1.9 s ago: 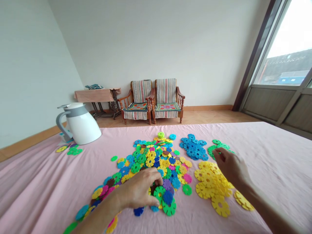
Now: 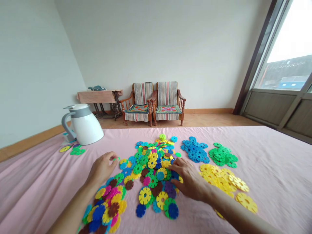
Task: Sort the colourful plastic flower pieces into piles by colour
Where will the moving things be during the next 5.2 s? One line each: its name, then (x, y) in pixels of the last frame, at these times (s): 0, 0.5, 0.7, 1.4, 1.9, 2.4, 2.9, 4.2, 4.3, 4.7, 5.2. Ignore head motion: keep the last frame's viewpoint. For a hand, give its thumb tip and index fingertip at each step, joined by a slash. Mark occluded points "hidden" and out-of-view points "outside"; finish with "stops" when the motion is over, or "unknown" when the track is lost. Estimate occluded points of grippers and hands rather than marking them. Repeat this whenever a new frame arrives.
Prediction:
large green flower piece: hidden (169, 174) (171, 174) (219, 146) hidden hidden hidden hidden hidden hidden hidden
large green flower piece: hidden hidden hidden hidden hidden (171, 173) (178, 168) hidden hidden hidden hidden
left hand: (117, 160)/(118, 160) (111, 162)/(110, 164) (111, 162)/(110, 164) (113, 163)/(112, 164) stops
right hand: (173, 181)/(167, 171) (169, 180)/(166, 173) (173, 180)/(169, 171) (222, 147)/(219, 146) (183, 170)/(180, 171) (176, 177)/(167, 174) (176, 173)/(175, 165) (169, 180)/(152, 170) (169, 178)/(154, 168) (167, 172)/(159, 166) (207, 161)/(202, 164)

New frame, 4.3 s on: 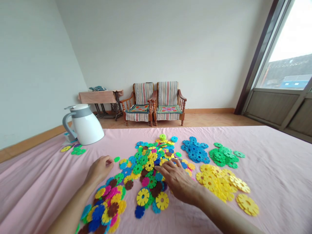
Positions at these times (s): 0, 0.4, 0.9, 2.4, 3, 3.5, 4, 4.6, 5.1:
large yellow flower piece: (143, 197) (143, 197) (143, 197) (143, 197) (143, 197) (143, 197) (163, 175) (186, 154) hidden
large blue flower piece: hidden hidden (182, 181) (181, 182) (207, 149) hidden hidden hidden hidden
right hand: (169, 178)/(154, 168) (167, 172)/(159, 166) (208, 161)/(202, 164) (187, 188)/(178, 182) (205, 148)/(205, 148) (152, 211)/(140, 204) (168, 175)/(159, 177) (185, 155)/(182, 154) (218, 162)/(222, 170)

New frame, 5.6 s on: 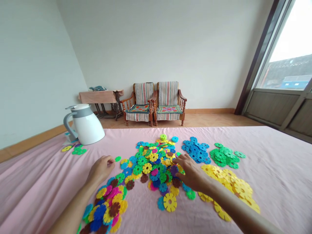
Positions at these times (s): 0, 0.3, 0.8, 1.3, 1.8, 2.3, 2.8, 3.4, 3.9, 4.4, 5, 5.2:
large yellow flower piece: hidden hidden hidden hidden hidden hidden (185, 192) (185, 192) (185, 192) (172, 199) hidden hidden
small pink flower piece: (194, 186) (194, 186) (194, 186) (194, 186) (194, 186) (194, 186) (194, 186) (196, 197) (184, 196) stops
right hand: (179, 172)/(173, 166) (178, 168)/(175, 171) (180, 164)/(181, 170) (181, 170)/(175, 171) (192, 181)/(185, 178) (172, 211)/(168, 198) (216, 167)/(218, 173) (203, 200)/(185, 196) (182, 189)/(174, 188) (183, 203)/(175, 194) (218, 167)/(221, 173) (217, 164)/(220, 171)

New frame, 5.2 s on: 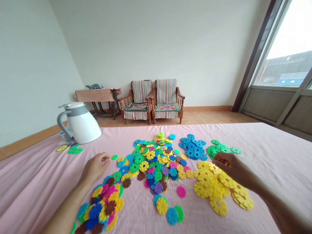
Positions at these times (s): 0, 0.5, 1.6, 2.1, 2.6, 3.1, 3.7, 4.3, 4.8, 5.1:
small pink flower piece: (181, 191) (181, 191) (181, 191) (171, 201) (137, 186) stops
small light blue flower piece: (172, 216) (172, 216) (172, 216) (149, 207) (129, 199) stops
small yellow flower piece: (162, 206) (162, 206) (162, 206) (140, 211) (119, 217) stops
small pink flower piece: (187, 169) (187, 169) (187, 177) (190, 195) stops
small yellow flower piece: (190, 174) (190, 174) (192, 178) (192, 193) stops
left hand: (110, 159)/(110, 159) (173, 179)/(177, 169) (201, 198)/(195, 172) (173, 205)/(177, 203) (130, 184)/(134, 187) (129, 174)/(136, 160) (144, 158)/(149, 153) (132, 176)/(132, 160) (135, 171)/(139, 162) (134, 161)/(136, 163)
right hand: (213, 161)/(216, 168) (211, 154)/(212, 159) (208, 157)/(210, 165) (207, 159)/(208, 165) (205, 161)/(206, 167) (203, 162)/(205, 167) (203, 163)/(205, 168) (203, 163)/(205, 169) stops

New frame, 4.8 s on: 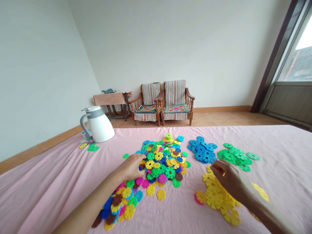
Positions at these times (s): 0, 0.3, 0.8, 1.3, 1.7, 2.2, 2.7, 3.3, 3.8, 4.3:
small pink flower piece: (198, 198) (198, 198) (198, 198) (198, 198) (200, 199) (193, 193) (163, 172) hidden hidden hidden
large blue flower piece: hidden hidden hidden hidden hidden hidden hidden hidden (133, 166) (168, 160)
left hand: (144, 170)/(147, 161) (143, 160)/(145, 162) (156, 156)/(157, 158) (206, 182)/(207, 183) (204, 201)/(201, 186) (199, 205)/(199, 194) (169, 177)/(169, 177) (129, 167)/(129, 166) (134, 173)/(135, 165) (167, 156)/(168, 156)
right hand: (211, 168)/(215, 175) (211, 168)/(215, 175) (210, 169)/(212, 175) (219, 159)/(222, 165) (220, 158)/(222, 165) (214, 165)/(215, 172) (210, 168)/(213, 176) (187, 194)/(186, 203) (186, 192)/(186, 201) (190, 196)/(185, 198)

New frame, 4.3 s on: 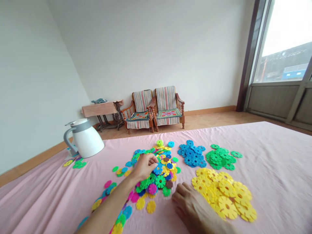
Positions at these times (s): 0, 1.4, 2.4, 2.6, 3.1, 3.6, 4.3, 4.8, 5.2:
large green flower piece: hidden hidden hidden hidden hidden hidden (128, 165) (148, 164) (175, 189)
left hand: (157, 165)/(158, 164) (132, 164)/(134, 163) (129, 159)/(130, 161) (131, 157)/(131, 158) (177, 152)/(176, 154) (154, 151)/(155, 151) (130, 168)/(130, 169) (148, 162)/(147, 165) (177, 189)/(178, 193)
right hand: (180, 205)/(175, 208) (178, 203)/(176, 208) (178, 203)/(176, 207) (177, 203)/(175, 207) (179, 206)/(176, 205) (178, 204)/(176, 207) (178, 203)/(176, 208) (180, 203)/(176, 208) (176, 190)/(180, 200)

